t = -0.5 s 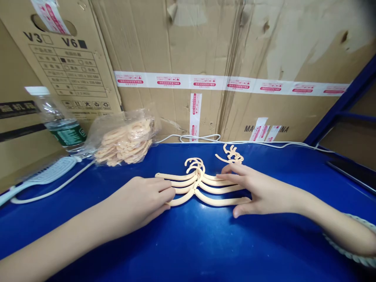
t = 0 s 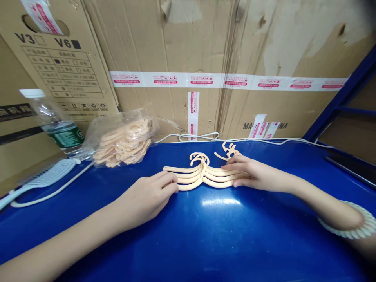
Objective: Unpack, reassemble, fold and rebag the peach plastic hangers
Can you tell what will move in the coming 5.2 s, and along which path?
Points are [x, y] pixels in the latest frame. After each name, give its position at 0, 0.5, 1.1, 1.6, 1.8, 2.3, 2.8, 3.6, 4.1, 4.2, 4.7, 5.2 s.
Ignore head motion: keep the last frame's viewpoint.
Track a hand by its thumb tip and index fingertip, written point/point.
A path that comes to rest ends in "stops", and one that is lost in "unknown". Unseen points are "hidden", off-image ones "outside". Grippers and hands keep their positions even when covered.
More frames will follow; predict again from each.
left hand: [170, 189]/[174, 195] [173, 189]/[181, 191] [175, 198]/[182, 202] [173, 200]/[181, 203] [173, 200]/[181, 204] [167, 199]/[175, 203] [169, 198]/[177, 201] [165, 191]/[172, 194] [162, 184]/[169, 186] [162, 184]/[170, 187] [163, 186]/[170, 189] [164, 188]/[173, 192]
right hand: [231, 185]/[221, 171] [236, 165]/[227, 160] [218, 158]/[230, 155] [214, 151]/[213, 148] [213, 151]/[211, 147] [234, 146]/[234, 140] [248, 142]/[249, 138] [254, 136]/[248, 137] [230, 147]/[229, 147] [227, 146]/[230, 147] [223, 153]/[218, 150] [227, 146]/[223, 148]

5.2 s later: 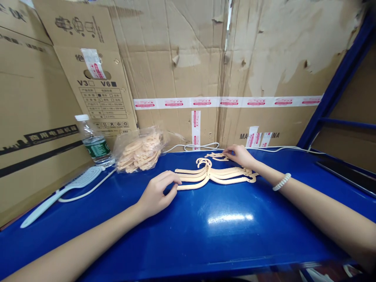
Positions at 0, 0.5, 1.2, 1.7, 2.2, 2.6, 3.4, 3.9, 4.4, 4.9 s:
small curved peach hanger end piece: [217, 154] [218, 149] [219, 145] [218, 146] [219, 145] [219, 145] [192, 165] [186, 179] [172, 176] [171, 174]
left hand: [176, 183]/[182, 186] [176, 184]/[182, 187] [177, 183]/[182, 187] [176, 182]/[180, 186] [175, 183]/[181, 187] [175, 183]/[180, 188] [180, 179]/[181, 173] [176, 176]/[177, 181] [171, 175]/[174, 176] [174, 174]/[173, 175]
right hand: [225, 153]/[222, 155] [227, 149]/[225, 150] [229, 146]/[228, 147] [229, 148]/[227, 149] [227, 147]/[226, 148] [228, 147]/[227, 148] [205, 166]/[204, 166] [196, 179]/[194, 180] [218, 184]/[221, 183] [215, 182]/[220, 180]

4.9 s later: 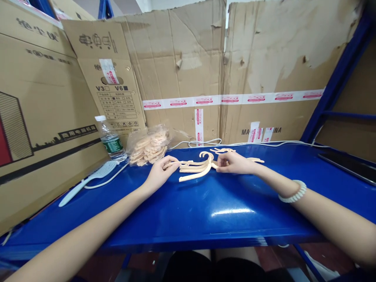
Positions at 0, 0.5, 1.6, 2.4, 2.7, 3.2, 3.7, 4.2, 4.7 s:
peach plastic folding hanger: [211, 164] [221, 158] [224, 154] [226, 156] [226, 157] [225, 160] stops
small curved peach hanger end piece: [177, 164] [177, 166] [182, 171] [182, 171] [182, 173] [184, 176] [185, 179] stops
left hand: [180, 164]/[179, 165] [182, 167]/[179, 170] [185, 170]/[183, 170] [182, 170]/[182, 171] [183, 170]/[184, 172] [183, 171]/[186, 174] [184, 173]/[188, 179] [185, 176]/[188, 182] [184, 173]/[186, 177]
right hand: [216, 171]/[221, 170] [226, 168]/[227, 165] [230, 161]/[230, 165] [234, 165]/[230, 162] [233, 165]/[229, 165] [233, 167]/[228, 166] [235, 171]/[229, 172] [232, 168]/[228, 169] [232, 169]/[229, 170]

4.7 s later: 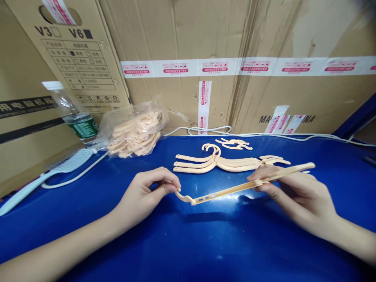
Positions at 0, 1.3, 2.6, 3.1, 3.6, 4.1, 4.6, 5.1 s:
peach plastic folding hanger: [257, 183] [255, 166] [244, 183] [244, 182] [245, 182] [250, 181] [254, 192] [244, 187]
small curved peach hanger end piece: [177, 193] [176, 178] [159, 177] [164, 166] [173, 166] [170, 177] [172, 178] [165, 179]
left hand: [176, 183]/[179, 191] [178, 179]/[176, 175] [179, 178]/[175, 167] [178, 176]/[179, 164] [183, 182]/[185, 178] [187, 190]/[181, 191] [189, 196]/[185, 196] [188, 192]/[174, 194]
right hand: [258, 186]/[255, 188] [256, 168]/[257, 180] [245, 186]/[241, 189] [245, 187]/[241, 186] [246, 184]/[242, 187] [252, 185]/[246, 185] [261, 199]/[251, 198] [249, 192]/[251, 194]

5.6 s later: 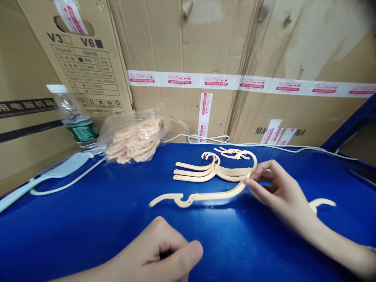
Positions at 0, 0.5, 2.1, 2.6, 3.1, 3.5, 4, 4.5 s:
peach plastic folding hanger: [246, 180] [234, 192] [221, 172] stops
small curved peach hanger end piece: [176, 198] [165, 190] [164, 185] stops
left hand: [205, 246]/outside [203, 266]/[216, 219] [209, 259]/[218, 208] [208, 254]/[214, 207] [208, 251]/[219, 212] [205, 254]/[220, 217] [206, 256]/[223, 218] [203, 254]/[219, 220]
right hand: [245, 182]/[256, 179] [233, 192]/[233, 193] unknown

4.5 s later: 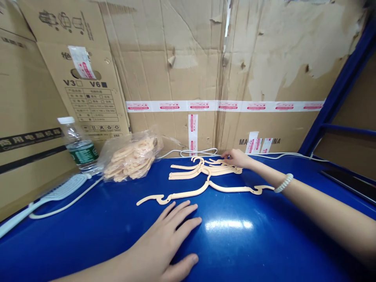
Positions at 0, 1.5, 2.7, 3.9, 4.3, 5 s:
peach plastic folding hanger: [201, 170] [202, 171] [234, 168] [234, 203] [226, 182] [225, 169]
small curved peach hanger end piece: [217, 161] [159, 192] [157, 193] [153, 196] [149, 194] [159, 192]
left hand: [191, 256]/[204, 223] [178, 194]/[172, 202] [178, 196]/[174, 201] [175, 205]/[165, 207] [174, 195]/[163, 201] [191, 239]/[198, 249]
right hand: [222, 161]/[222, 159] [212, 169]/[208, 170] [237, 177]/[231, 175] [240, 204]/[225, 194] [236, 195]/[226, 186] [235, 188]/[228, 179]

